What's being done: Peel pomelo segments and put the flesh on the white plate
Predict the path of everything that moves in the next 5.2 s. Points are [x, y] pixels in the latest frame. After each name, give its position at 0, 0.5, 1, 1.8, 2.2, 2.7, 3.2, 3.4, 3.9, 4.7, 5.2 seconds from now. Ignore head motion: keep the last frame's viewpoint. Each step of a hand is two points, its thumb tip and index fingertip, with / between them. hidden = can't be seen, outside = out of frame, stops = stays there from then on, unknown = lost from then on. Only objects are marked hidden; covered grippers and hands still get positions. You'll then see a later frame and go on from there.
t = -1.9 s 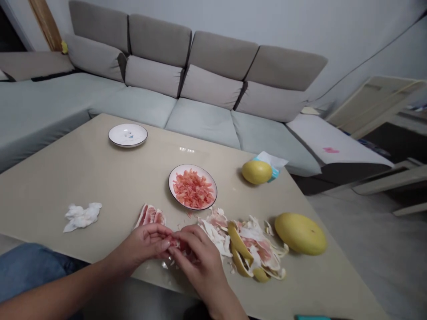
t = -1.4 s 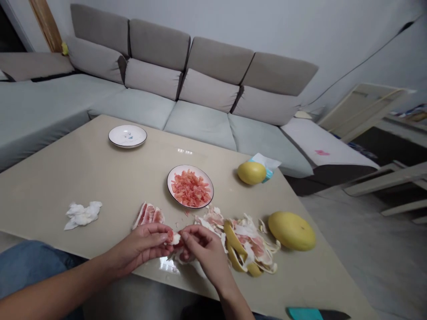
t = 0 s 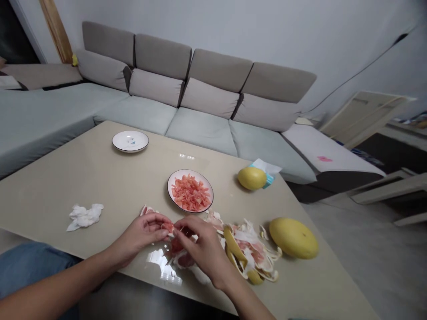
small pomelo segment piece: [169, 228] [168, 223] [166, 223] [164, 227] [163, 229] [165, 229] [167, 233] [168, 234] [167, 231] [168, 241] [167, 238]
left hand: [170, 231]/[172, 225] [167, 226]/[169, 219] [163, 219]/[167, 217] [169, 236]/[165, 220] [170, 237]/[162, 223] [169, 239]/[168, 220] [168, 236]/[169, 222] [169, 241]/[171, 225] [170, 240]/[169, 221] [170, 251]/[170, 221] [171, 241]/[167, 228]
right hand: [178, 230]/[173, 232] [194, 205]/[187, 203] [175, 232]/[171, 234] [172, 234]/[169, 238] [173, 236]/[169, 238] [172, 232]/[173, 239] [170, 235]/[173, 239] [176, 235]/[178, 238] [171, 233]/[170, 238] [170, 240]/[171, 246] [172, 241]/[169, 248]

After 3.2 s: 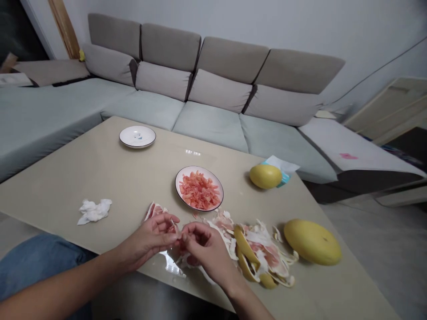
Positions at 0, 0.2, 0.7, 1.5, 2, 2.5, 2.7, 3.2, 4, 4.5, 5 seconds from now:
small pomelo segment piece: [176, 232] [177, 233] [176, 229] [177, 240] [175, 237] [177, 242] [177, 242] [175, 234] [179, 235] [175, 235] [171, 237]
left hand: [177, 235]/[178, 221] [178, 240]/[180, 224] [179, 240]/[178, 220] [178, 251]/[179, 220] [180, 241]/[175, 227] [179, 238]/[178, 235] [179, 238]/[179, 234] [179, 232]/[176, 228] [178, 237]/[180, 233] [179, 236]/[177, 241] [176, 227]/[178, 230]
right hand: [180, 235]/[182, 238] [185, 235]/[188, 237] [180, 233]/[179, 237] [179, 239]/[180, 245] [181, 241]/[178, 247] [180, 243]/[180, 245] [181, 242]/[183, 244] [179, 241]/[176, 237] [184, 230]/[188, 240] [178, 237]/[182, 248] [194, 226]/[193, 234]

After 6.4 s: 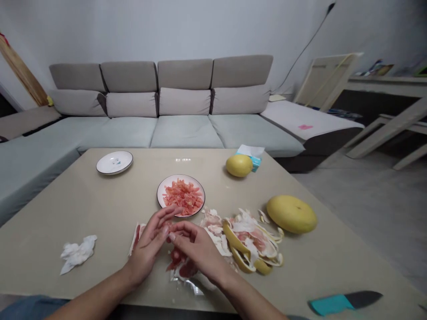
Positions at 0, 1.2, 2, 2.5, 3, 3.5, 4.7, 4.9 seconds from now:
small pomelo segment piece: [167, 232] [156, 240] [161, 243] [160, 235] [160, 234] [160, 238] hidden hidden
left hand: [169, 225]/[174, 209] [161, 246]/[161, 232] [159, 241]/[161, 236] [156, 234]/[159, 226] [158, 238]/[161, 230] [161, 239]/[162, 236] [157, 233]/[164, 234] [153, 230]/[163, 234]
right hand: [169, 233]/[168, 233] [160, 244]/[160, 242] [162, 241]/[164, 241] [167, 236]/[167, 236] [190, 208]/[191, 207] [182, 216]/[179, 213] [166, 248]/[163, 246] [174, 236]/[168, 235]

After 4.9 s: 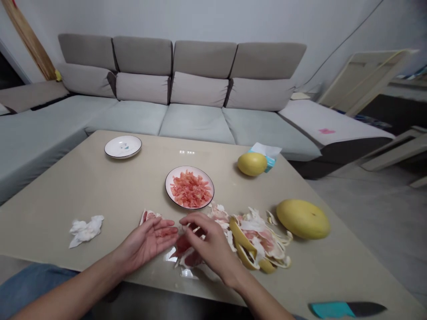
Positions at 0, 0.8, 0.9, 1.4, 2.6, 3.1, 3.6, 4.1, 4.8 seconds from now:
left hand: [162, 218]/[172, 223] [188, 221]/[192, 218] [183, 229]/[186, 232] [180, 224]/[180, 231] [198, 189]/[202, 186] unknown
right hand: [186, 227]/[179, 225] [209, 237]/[201, 231] [208, 237]/[201, 232] [211, 235]/[207, 236] [227, 225]/[218, 223] [234, 228]/[225, 225] unknown

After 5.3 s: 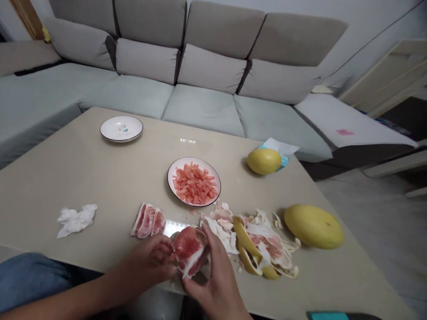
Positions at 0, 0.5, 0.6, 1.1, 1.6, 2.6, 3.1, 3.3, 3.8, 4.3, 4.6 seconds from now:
large peeled pomelo chunk: [190, 252] [190, 254] [191, 254] [197, 248] [193, 248] [174, 263] [176, 272] [179, 275] [180, 287] [180, 291] [180, 271]
left hand: [175, 268]/[177, 252] [178, 266]/[173, 260] [177, 266]/[173, 261] [174, 252]/[176, 257] [190, 181]/[193, 180] [181, 285]/[183, 240] unknown
right hand: [191, 268]/[204, 228] [190, 273]/[204, 232] [190, 270]/[206, 230] [197, 262]/[212, 227] [199, 267]/[207, 228] [177, 287]/[191, 244] [180, 293]/[190, 245] [178, 293]/[189, 245] [176, 298]/[185, 258] [165, 314]/[182, 268] [170, 300]/[193, 239]

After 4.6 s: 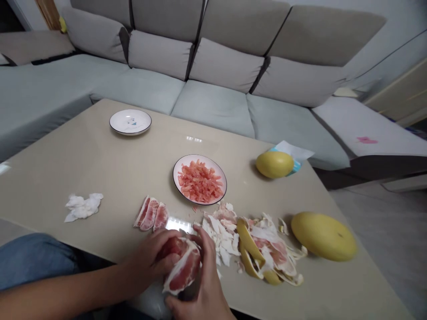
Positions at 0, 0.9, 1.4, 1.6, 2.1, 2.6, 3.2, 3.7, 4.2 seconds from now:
large peeled pomelo chunk: [180, 265] [186, 267] [189, 261] [190, 260] [190, 256] [188, 258] [188, 256] [188, 251] [187, 259]
left hand: [178, 257]/[184, 240] [181, 266]/[189, 246] [182, 253]/[186, 241] [182, 246]/[187, 242] [180, 237]/[187, 234] [180, 244]/[182, 236] [180, 239]/[186, 237] [184, 246]/[180, 228] [182, 238]/[181, 246]
right hand: [169, 291]/[196, 235] [173, 274]/[188, 244] [177, 275]/[191, 241] [179, 272]/[191, 240] [184, 267]/[191, 242] [177, 268]/[191, 239] [190, 269]/[189, 244] [179, 264]/[190, 238] [183, 273]/[185, 246]

